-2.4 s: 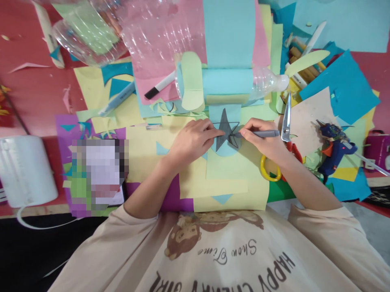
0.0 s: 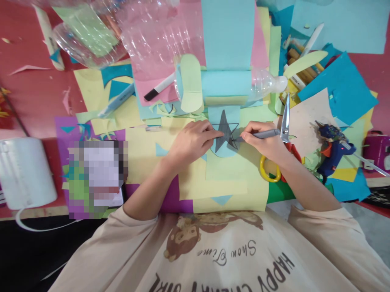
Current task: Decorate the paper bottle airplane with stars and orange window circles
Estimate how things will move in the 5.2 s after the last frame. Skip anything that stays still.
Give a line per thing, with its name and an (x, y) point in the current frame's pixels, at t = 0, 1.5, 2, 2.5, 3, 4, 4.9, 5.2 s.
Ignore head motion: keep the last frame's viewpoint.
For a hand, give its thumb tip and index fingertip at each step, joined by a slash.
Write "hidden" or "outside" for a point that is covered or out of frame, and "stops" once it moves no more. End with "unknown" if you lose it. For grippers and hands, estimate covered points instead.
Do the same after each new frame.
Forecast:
left hand: (210, 135)/(222, 135) (210, 134)/(222, 135) (209, 135)/(222, 135) (209, 135)/(222, 135) (209, 135)/(222, 135) (209, 135)/(222, 135) (213, 136)/(222, 133) (214, 137)/(225, 127)
right hand: (241, 134)/(250, 142) (244, 135)/(245, 142) (246, 139)/(247, 146) (246, 134)/(247, 141) (245, 137)/(248, 145) (246, 139)/(250, 147) (247, 125)/(246, 135) (255, 115)/(246, 129)

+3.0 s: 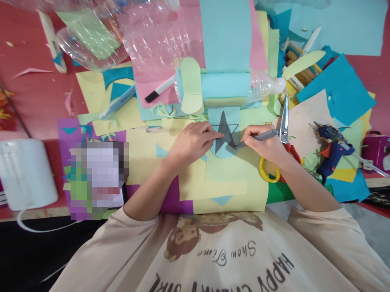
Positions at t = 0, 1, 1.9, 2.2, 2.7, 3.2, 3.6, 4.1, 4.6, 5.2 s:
gray marker pen: (258, 139) (258, 139) (260, 133) (262, 130) (260, 131) (253, 135) (253, 136) (256, 137) (254, 136) (253, 135)
plastic bottle airplane with blue paper wings: (226, 88) (226, 87) (226, 87) (227, 94) (224, 104) stops
left hand: (209, 136)/(222, 136) (209, 136)/(222, 136) (213, 136)/(221, 134) (214, 138)/(225, 128) (213, 141)/(224, 127) stops
right hand: (245, 138)/(248, 146) (246, 139)/(249, 147) (246, 126)/(245, 135) (254, 116)/(246, 130) (245, 127)/(244, 130) (238, 135)/(237, 136) (239, 138)/(241, 142) (242, 139)/(244, 144) (240, 137)/(241, 141) (238, 134)/(239, 137)

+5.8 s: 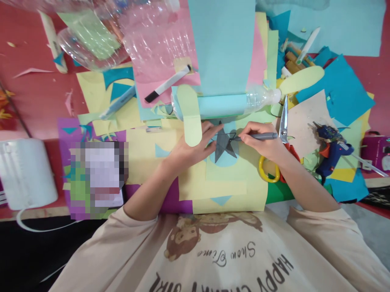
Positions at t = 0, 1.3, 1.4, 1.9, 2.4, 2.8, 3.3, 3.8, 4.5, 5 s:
right hand: (241, 138)/(244, 142) (242, 138)/(246, 143) (242, 137)/(246, 143) (245, 130)/(244, 135) (239, 136)/(243, 140) (242, 137)/(248, 143) (244, 137)/(247, 143) (245, 135)/(249, 141) (248, 131)/(251, 138) (244, 136)/(249, 142)

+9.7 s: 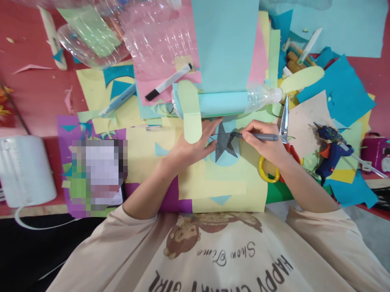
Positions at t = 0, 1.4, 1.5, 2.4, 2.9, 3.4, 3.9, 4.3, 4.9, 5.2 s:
gray marker pen: (255, 135) (234, 141) (234, 141) (234, 141) (235, 142) (235, 140) (240, 140) (269, 130) (235, 135) (236, 135)
right hand: (242, 134)/(245, 140) (229, 145)/(221, 140) (229, 144)/(221, 140) (229, 144)/(221, 139) (230, 144)/(221, 139) (231, 143)/(223, 139) (233, 141)/(225, 136) (242, 132)/(239, 135) (221, 140)/(222, 140) (222, 138)/(223, 139)

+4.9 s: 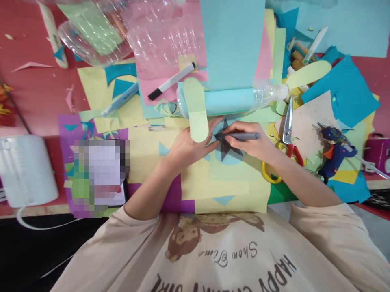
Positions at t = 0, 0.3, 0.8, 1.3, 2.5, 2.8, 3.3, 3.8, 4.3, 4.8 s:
right hand: (225, 140)/(225, 140) (226, 139)/(227, 140) (227, 140)/(228, 141) (227, 142)/(230, 143) (227, 138)/(231, 140) (228, 141)/(232, 142) (229, 137)/(232, 139) (229, 140)/(234, 142) (229, 137)/(234, 140) (228, 136)/(231, 136)

